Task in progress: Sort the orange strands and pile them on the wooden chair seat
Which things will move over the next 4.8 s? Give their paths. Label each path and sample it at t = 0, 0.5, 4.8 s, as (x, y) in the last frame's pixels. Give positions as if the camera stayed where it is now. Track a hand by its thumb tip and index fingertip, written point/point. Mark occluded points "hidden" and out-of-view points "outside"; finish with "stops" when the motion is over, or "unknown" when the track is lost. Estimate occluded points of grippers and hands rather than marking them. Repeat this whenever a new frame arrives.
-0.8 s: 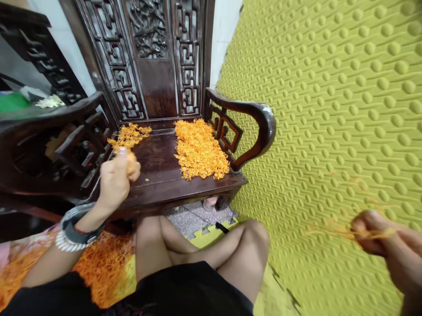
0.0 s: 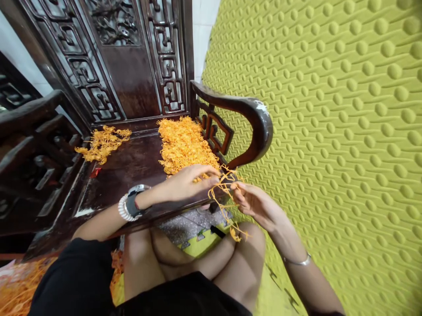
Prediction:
orange branched strand: (226, 195) (211, 216) hidden
bunch of orange tufted strands: (104, 143) (104, 143) outside
left hand: (214, 177)/(217, 172) (193, 179)/(201, 189) outside
right hand: (237, 185)/(232, 189) (226, 190)/(218, 188) unknown

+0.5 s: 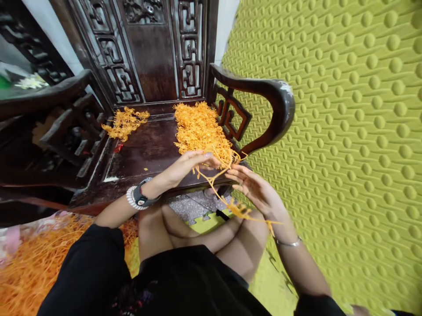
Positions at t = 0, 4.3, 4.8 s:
bunch of orange tufted strands: (125, 123) (23, 48) (82, 100)
left hand: (212, 154)/(218, 164) (56, 97)/(62, 91) (48, 135)/(72, 138)

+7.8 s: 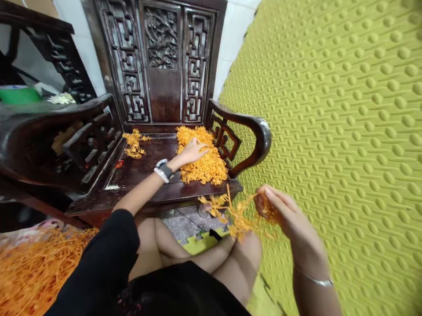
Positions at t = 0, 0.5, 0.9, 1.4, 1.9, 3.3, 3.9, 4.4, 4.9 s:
bunch of orange tufted strands: (241, 215) (237, 231) (233, 235) (248, 182) (241, 215) (335, 220) (268, 218) (269, 224) (318, 215)
left hand: (208, 148)/(208, 146) (248, 227)/(242, 217) (236, 206)/(227, 216) (197, 146)/(201, 146) (239, 201)/(242, 184) (186, 216)/(202, 191) (235, 181)/(233, 168) (240, 236)/(230, 238) (185, 181)/(185, 180)
right hand: (262, 189)/(261, 205) (254, 184)/(256, 203) (253, 188)/(254, 210) (278, 174)/(274, 191) (257, 176)/(253, 190) (327, 206)/(330, 236) (322, 208)/(317, 225) (316, 205)/(311, 225) (361, 220)/(345, 223)

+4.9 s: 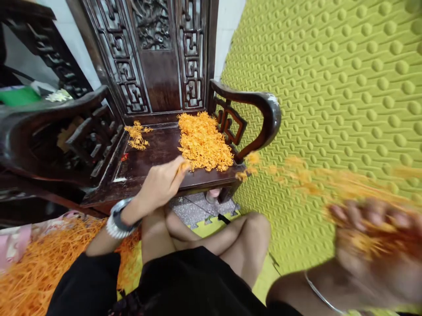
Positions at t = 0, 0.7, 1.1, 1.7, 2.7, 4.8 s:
bunch of orange tufted strands: (336, 197) (248, 179) (234, 186) (245, 180) (319, 219) hidden
left hand: (187, 170)/(188, 170) (252, 196)/(248, 165) (235, 177)/(230, 184) (244, 190)/(234, 185) (193, 208)/(185, 231) (213, 156)/(200, 170)
right hand: (391, 200)/(370, 205) (289, 200)/(265, 172) (263, 202)/(260, 194) (237, 176)/(233, 189) (369, 192)/(354, 219) unknown

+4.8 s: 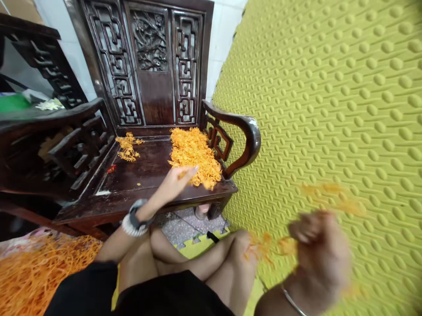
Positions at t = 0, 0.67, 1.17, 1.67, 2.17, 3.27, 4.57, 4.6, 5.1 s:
bunch of orange tufted strands: hidden (242, 214) (255, 237) (294, 212) (241, 211) (210, 215) (204, 232) (205, 238) (271, 268)
left hand: (197, 171)/(185, 184) (230, 218)/(224, 227) (229, 242)/(215, 257) (204, 161)/(201, 173) (201, 148)/(203, 146) (239, 153)/(226, 175) (202, 201)/(200, 206) (202, 204)/(199, 209) (185, 176)/(180, 180)

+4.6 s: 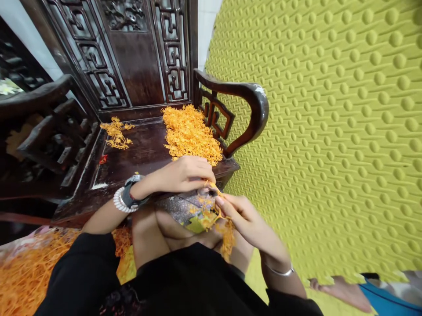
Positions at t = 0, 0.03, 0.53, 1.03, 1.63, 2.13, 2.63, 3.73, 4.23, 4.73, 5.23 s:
bunch of orange tufted strands: (218, 215) (219, 220) (288, 241) (243, 202) (223, 227) (211, 202) (196, 196) (244, 239) (254, 243) (243, 242) (269, 211)
left hand: (213, 185)/(210, 189) (213, 188)/(209, 193) (188, 159)/(183, 164) (210, 140)/(214, 130) (160, 172)/(168, 174) unknown
right hand: (217, 198)/(227, 216) (217, 199)/(227, 218) (297, 212)/(307, 244) (255, 172)/(243, 181) (223, 178)/(208, 169) (237, 162)/(219, 154) (229, 157)/(212, 144) (224, 245)/(234, 258) (243, 243)/(240, 250) (222, 226)/(244, 243) (266, 190)/(281, 212)

